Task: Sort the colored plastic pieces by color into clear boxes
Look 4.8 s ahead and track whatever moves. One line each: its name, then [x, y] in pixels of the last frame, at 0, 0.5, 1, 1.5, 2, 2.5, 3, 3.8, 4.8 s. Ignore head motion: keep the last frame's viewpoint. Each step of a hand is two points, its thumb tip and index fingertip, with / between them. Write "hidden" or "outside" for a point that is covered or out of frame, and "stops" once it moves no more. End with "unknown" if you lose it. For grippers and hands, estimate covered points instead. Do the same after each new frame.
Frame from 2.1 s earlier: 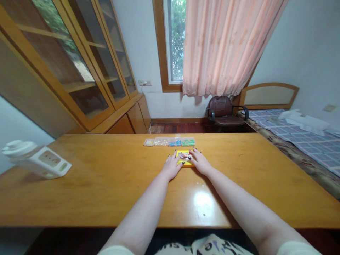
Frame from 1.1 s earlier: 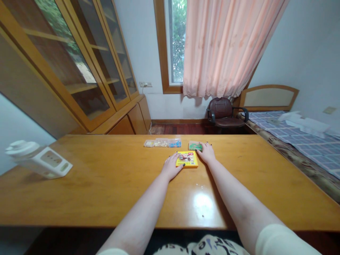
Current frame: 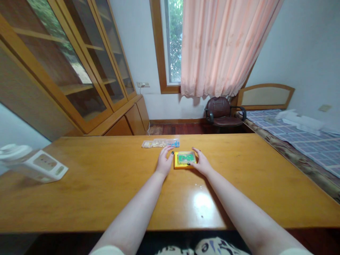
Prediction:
clear box of blue pieces: [174, 143] [174, 143] [174, 145] [187, 155] stops
clear box of white pieces: [159, 143] [159, 143] [159, 143] [159, 143] [159, 143] [159, 143] [165, 148] [188, 150] [188, 152]
left hand: [171, 153]/[173, 146] [170, 152]/[175, 144] [169, 149]/[169, 142] [182, 159]/[183, 149] [182, 162]/[180, 148] [163, 151]/[160, 143] [166, 152]/[167, 147] [185, 155]/[188, 147] [156, 150]/[152, 143]

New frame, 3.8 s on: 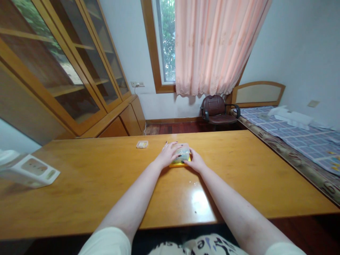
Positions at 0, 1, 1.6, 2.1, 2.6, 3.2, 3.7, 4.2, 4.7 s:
flat yellow box: [180, 163] [180, 163] [180, 163] [180, 163] [180, 163] [180, 163] [193, 158] [204, 154] [214, 150]
clear box of green pieces: [180, 159] [180, 159] [180, 159] [180, 159] [180, 159] [180, 159] [194, 155] [206, 151] [217, 148]
clear box of blue pieces: [182, 157] [182, 157] [182, 157] [182, 157] [182, 157] [182, 157] [195, 152] [207, 149] [217, 145]
clear box of white pieces: [181, 149] [181, 151] [181, 151] [181, 151] [181, 151] [181, 151] [195, 148] [207, 144] [218, 142]
small clear box of pale yellow pieces: [142, 145] [145, 146] [160, 147] [182, 145] [181, 146] [181, 146] [194, 143] [207, 140] [219, 137]
left hand: [179, 154]/[182, 146] [150, 151]/[147, 144] [159, 150]/[160, 143] [182, 153]/[180, 139] [179, 159]/[173, 137] [175, 161]/[175, 146] [157, 164]/[153, 155] stops

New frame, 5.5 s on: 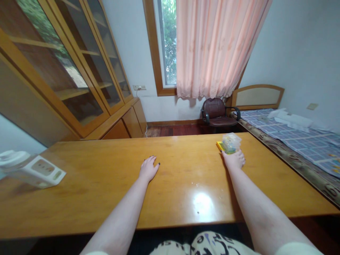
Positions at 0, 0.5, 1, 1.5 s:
left hand: [158, 163]/[156, 157] [158, 163]/[156, 158] [178, 168]/[173, 159] [180, 165]/[174, 158]
right hand: [222, 151]/[241, 150] [225, 156]/[244, 154] [185, 165]/[187, 156] [182, 164]/[187, 155]

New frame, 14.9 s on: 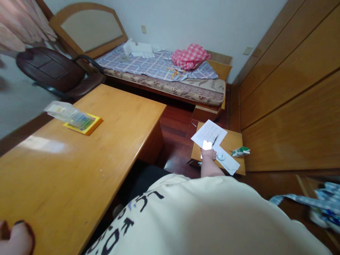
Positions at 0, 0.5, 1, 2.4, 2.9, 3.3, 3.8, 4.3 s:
tiny clear lidded box: hidden [207, 145] [205, 142] [8, 219] outside outside [0, 222] outside

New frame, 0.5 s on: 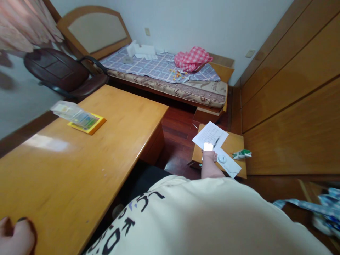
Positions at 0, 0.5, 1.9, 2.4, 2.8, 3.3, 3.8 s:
tiny clear lidded box: [208, 147] [207, 144] [12, 215] outside [4, 221] [5, 217] outside
right hand: [203, 150]/[211, 152] [204, 143]/[209, 142] [15, 214]/[10, 210] [10, 221]/outside [17, 215]/[4, 214] [21, 202]/[9, 206] [22, 205]/[10, 211]

